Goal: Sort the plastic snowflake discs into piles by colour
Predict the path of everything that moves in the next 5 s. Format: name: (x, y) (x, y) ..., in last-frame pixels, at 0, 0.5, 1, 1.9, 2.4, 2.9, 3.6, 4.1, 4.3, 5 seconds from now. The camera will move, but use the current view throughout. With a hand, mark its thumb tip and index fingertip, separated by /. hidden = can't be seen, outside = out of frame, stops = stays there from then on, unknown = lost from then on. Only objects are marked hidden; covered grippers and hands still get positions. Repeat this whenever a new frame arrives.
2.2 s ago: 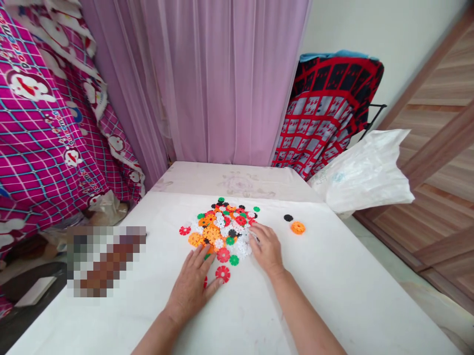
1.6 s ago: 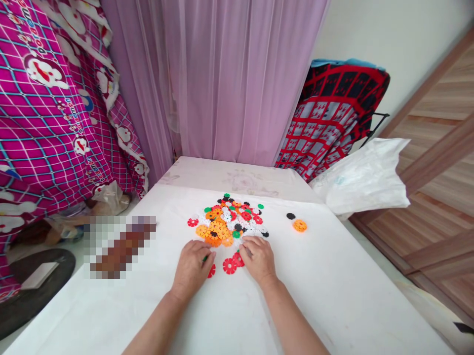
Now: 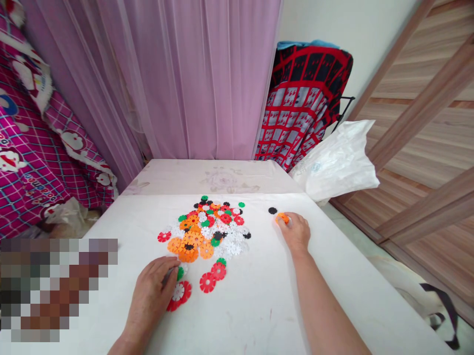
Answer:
small orange snowflake disc: hidden hidden hidden (215, 240) (247, 233) (264, 231) (267, 222) stops
right hand: (282, 218)/(283, 215) (233, 236)/(228, 230) (227, 250)/(225, 255) (218, 243)/(222, 235) (250, 234)/(251, 228) (265, 243)/(262, 236) (244, 240)/(241, 237) (209, 259)/(209, 254) (210, 258)/(211, 249) (208, 257)/(209, 253)

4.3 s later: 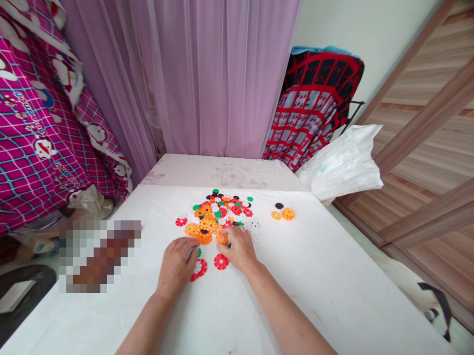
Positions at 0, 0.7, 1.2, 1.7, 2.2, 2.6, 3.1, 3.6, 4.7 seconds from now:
orange snowflake disc: (221, 238) (221, 237) (273, 213) (286, 212) stops
right hand: (221, 243)/(223, 235) (220, 241)/(220, 238) (271, 214)/(273, 213) (275, 218)/(273, 217) (274, 221)/(276, 218) (268, 219)/(268, 215) (273, 220)/(274, 215) (274, 216)/(277, 215) (274, 217)/(273, 215)

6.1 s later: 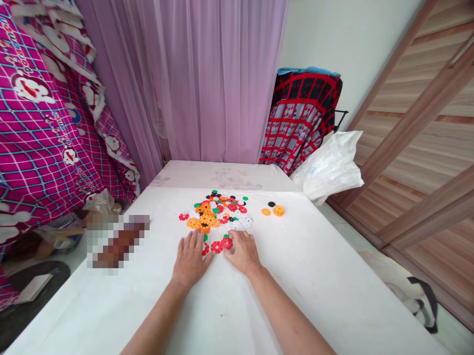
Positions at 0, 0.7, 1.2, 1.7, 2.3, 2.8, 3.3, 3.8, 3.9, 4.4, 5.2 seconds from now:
red snowflake disc: (227, 244) (253, 228) (283, 222) (280, 220) (280, 220) (280, 220) hidden hidden hidden hidden hidden
red snowflake disc: (217, 247) (217, 247) (217, 247) (217, 247) (217, 247) (233, 234) (283, 221) (283, 222) (283, 221) (278, 220) (278, 220)
red snowflake disc: hidden hidden hidden hidden hidden hidden hidden hidden hidden (205, 251) (220, 248)
green snowflake disc: (205, 238) (205, 238) (205, 238) (205, 238) (205, 238) (205, 238) (205, 238) (205, 238) (205, 238) (201, 236) (196, 234)
left hand: (212, 251)/(203, 233) (212, 252)/(203, 233) (209, 252)/(204, 234) (192, 240)/(194, 229) (195, 241)/(196, 230) (193, 241)/(195, 230) (197, 244)/(198, 234) (194, 242)/(195, 235) (196, 243)/(199, 239) (196, 242)/(201, 240) (189, 240)/(194, 238)
right hand: (228, 248)/(228, 235) (252, 233)/(261, 219) (282, 224)/(292, 218) (261, 226)/(260, 225) (216, 255)/(215, 244) (234, 238)/(236, 224) (281, 221)/(291, 216) (282, 221)/(289, 216) (283, 221)/(288, 218) (226, 240)/(221, 240) (222, 253)/(222, 235)

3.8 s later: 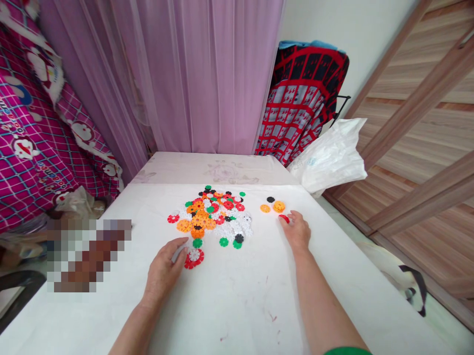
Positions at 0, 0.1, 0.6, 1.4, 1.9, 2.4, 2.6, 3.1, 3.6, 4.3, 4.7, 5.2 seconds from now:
red snowflake disc: hidden hidden (200, 257) (216, 254) (285, 218) (283, 218) (283, 220) (283, 220) hidden hidden hidden hidden
red snowflake disc: hidden hidden (193, 260) (193, 260) (193, 260) (193, 260) (193, 260) (195, 258) (271, 218) (284, 218) stops
green snowflake disc: (197, 243) (197, 243) (196, 243) (186, 240) stops
right hand: (282, 217)/(290, 212) (284, 218)/(289, 214) (223, 245)/(218, 245) (219, 257)/(218, 237) (284, 219)/(297, 211) (284, 218)/(291, 212) (263, 226)/(261, 226) (195, 262)/(198, 256) (268, 222)/(276, 216) (284, 219)/(290, 214) (248, 236)/(246, 235) (241, 242)/(236, 235)

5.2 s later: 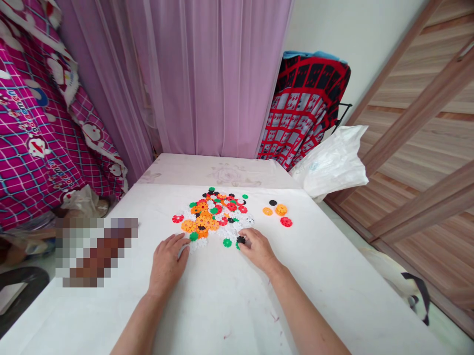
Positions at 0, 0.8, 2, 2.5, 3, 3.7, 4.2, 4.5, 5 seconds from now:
black snowflake disc: (241, 240) (278, 201) (273, 202) stops
green snowflake disc: (238, 246) (238, 246) (238, 246) (239, 244) (236, 246) (229, 241) (234, 243) (267, 236) (264, 238)
green snowflake disc: (227, 243) (227, 243) (227, 243) (227, 243) (227, 243) (228, 242) (234, 244) (267, 237) (264, 238)
left hand: (187, 246)/(190, 241) (186, 246)/(189, 242) (193, 249)/(188, 234) (199, 251)/(197, 236) (199, 243)/(198, 237) (199, 244)/(200, 237) (196, 243)/(200, 238) stops
right hand: (243, 243)/(238, 236) (276, 202)/(283, 195) (247, 241)/(245, 240) (238, 246)/(235, 239) (237, 249)/(232, 238) (231, 247)/(225, 235) (235, 245)/(233, 234) (267, 237)/(267, 226) (267, 243)/(264, 231)

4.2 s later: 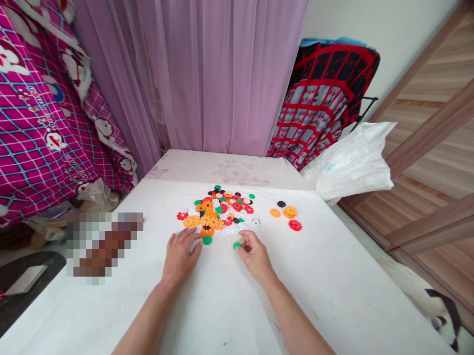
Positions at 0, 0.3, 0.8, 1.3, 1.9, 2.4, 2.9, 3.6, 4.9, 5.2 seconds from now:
green snowflake disc: (238, 246) (274, 240) (270, 241) (271, 243) (271, 243) hidden hidden hidden hidden hidden
green snowflake disc: (238, 247) (274, 241) (270, 242) hidden hidden hidden hidden hidden hidden hidden
green snowflake disc: (207, 240) (207, 240) (207, 240) (209, 241) (263, 235) (271, 242) (269, 245) (269, 243) (222, 252) (224, 252)
left hand: (199, 242)/(203, 237) (198, 242)/(202, 237) (198, 243)/(202, 237) (197, 242)/(206, 238) (197, 244)/(205, 239) (197, 242)/(204, 238) (206, 255)/(196, 229) (206, 250)/(200, 230) unknown
right hand: (240, 247)/(238, 235) (274, 240)/(274, 229) (273, 246)/(271, 233) (212, 246)/(210, 236) (263, 239)/(268, 225) (272, 245)/(276, 230) (266, 241)/(263, 239) (266, 240)/(265, 231) (230, 248)/(227, 239) (235, 243)/(229, 237)

